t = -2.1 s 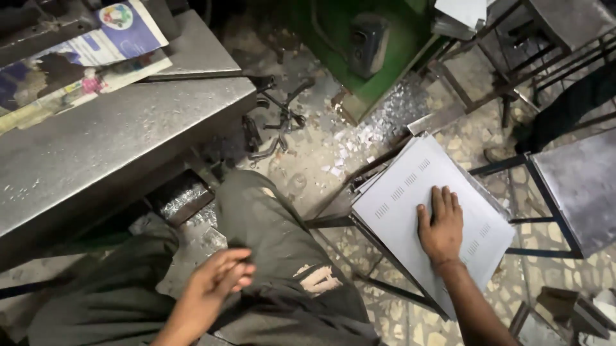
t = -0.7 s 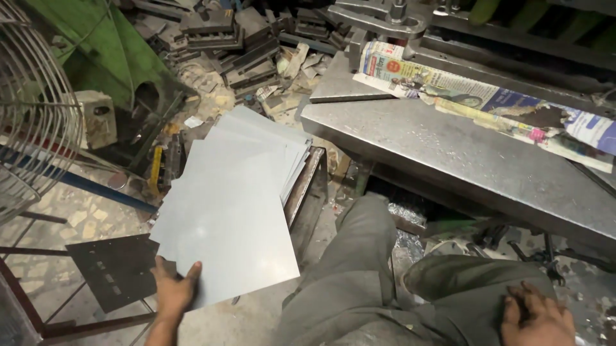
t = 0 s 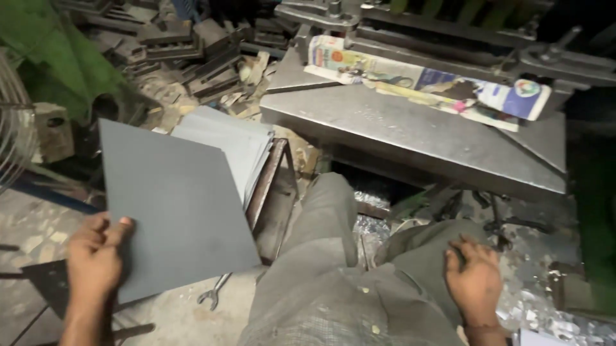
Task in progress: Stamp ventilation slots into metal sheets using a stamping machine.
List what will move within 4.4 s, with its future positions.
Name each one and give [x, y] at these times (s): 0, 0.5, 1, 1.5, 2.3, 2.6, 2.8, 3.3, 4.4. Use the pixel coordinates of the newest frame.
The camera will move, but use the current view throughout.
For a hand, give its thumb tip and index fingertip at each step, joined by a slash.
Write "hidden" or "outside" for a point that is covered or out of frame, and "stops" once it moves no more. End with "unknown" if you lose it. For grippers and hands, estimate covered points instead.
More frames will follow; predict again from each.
grey metal sheet: [175, 210] [218, 164] [414, 130] [434, 98] [432, 101] [427, 113] [389, 129] [415, 128] [435, 96]
left hand: [124, 225]/[118, 225] [146, 206]/[140, 192] [336, 128]/[343, 121] [372, 74]/[375, 74] [368, 74]/[371, 75] [349, 105]/[354, 101] [330, 100]/[338, 97] [339, 113]/[325, 80] [367, 80]/[370, 83]
right hand: [450, 255]/[453, 246] [439, 252]/[441, 246] [475, 190]/[462, 182] [489, 121]/[482, 122] [484, 125]/[478, 127] [478, 164]/[469, 168] [488, 154]/[519, 115] [483, 161]/[464, 162] [501, 110]/[486, 113]

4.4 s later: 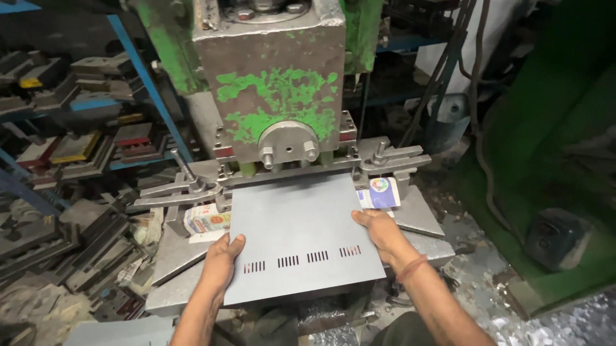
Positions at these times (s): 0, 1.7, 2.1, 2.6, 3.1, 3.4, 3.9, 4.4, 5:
grey metal sheet: [300, 235] outside stops
grey metal sheet: [120, 334] hidden [306, 261] [304, 235] [298, 238] [258, 335] [297, 268] [303, 242] [298, 238]
right hand: [357, 215]/[350, 218] [330, 333]/[321, 333] [381, 276]/[372, 269] [362, 233]/[358, 236] [360, 247]/[357, 243] [329, 291]/[333, 245] [355, 253]/[353, 259] [354, 239]/[351, 242] [351, 239]/[351, 241]

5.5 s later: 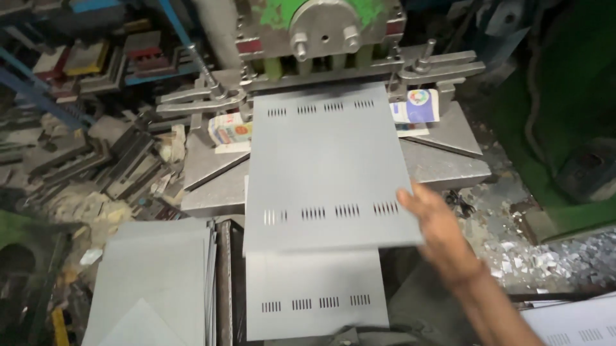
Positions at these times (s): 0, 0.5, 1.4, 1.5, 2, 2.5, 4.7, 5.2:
grey metal sheet: [327, 168] [316, 243] [316, 243] [316, 243] [316, 243] [316, 243] hidden hidden
grey metal sheet: hidden hidden [341, 126] [341, 128] [325, 143] [283, 228] [326, 204] [326, 204]
right hand: [398, 199]/[384, 185] [375, 245]/[363, 245] [392, 137]/[386, 138] [391, 136]/[386, 137] [388, 172]/[383, 174] [349, 194]/[347, 196] [388, 251]/[388, 234] [386, 253]/[383, 238]

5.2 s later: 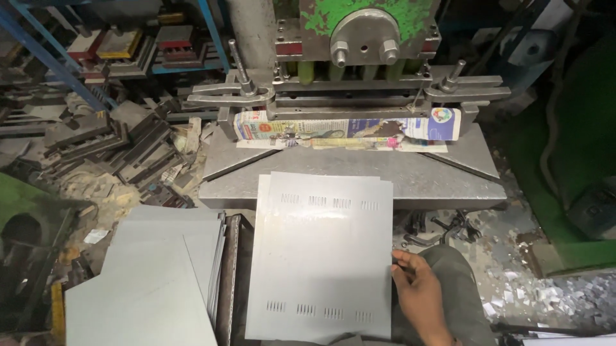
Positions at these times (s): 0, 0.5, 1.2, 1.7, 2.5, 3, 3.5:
grey metal sheet: hidden [130, 239] [361, 229] [270, 233] [343, 160] [338, 166] [342, 155]
right hand: [396, 272]/[394, 256] [362, 265]/[353, 262] [436, 246]/[425, 228] [301, 308]/[294, 306] [415, 170]/[406, 170] [406, 161]/[403, 164] [407, 169]/[404, 175]

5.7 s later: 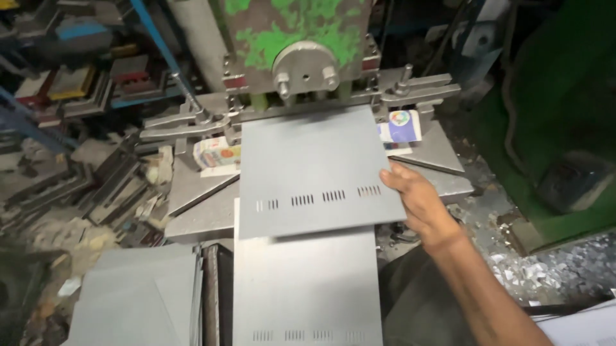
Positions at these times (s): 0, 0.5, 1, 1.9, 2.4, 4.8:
grey metal sheet: [316, 173] [306, 273] stops
grey metal sheet: [120, 315] [103, 321] [98, 323] [312, 176] [311, 172] [314, 180]
right hand: [380, 172]/[374, 165] [374, 271]/[374, 249] [333, 279]/[327, 275] [377, 170]/[369, 174] [370, 165]/[368, 168] [383, 191]/[370, 179]

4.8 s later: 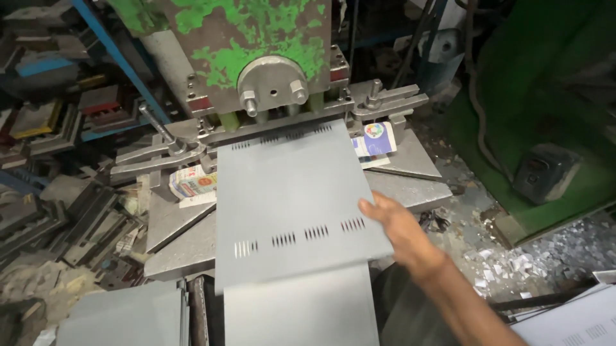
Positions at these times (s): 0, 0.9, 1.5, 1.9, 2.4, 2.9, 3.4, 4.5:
grey metal sheet: [294, 200] [298, 283] stops
grey metal sheet: [120, 319] [216, 273] [294, 186] [295, 181] [292, 180] [258, 269] [279, 242] [289, 183]
right hand: [362, 206]/[349, 194] [340, 266]/[323, 258] [355, 179]/[349, 180] [351, 174]/[347, 173] [349, 168]/[344, 170] [333, 235]/[339, 188] [356, 209]/[351, 216] [352, 174]/[351, 176]

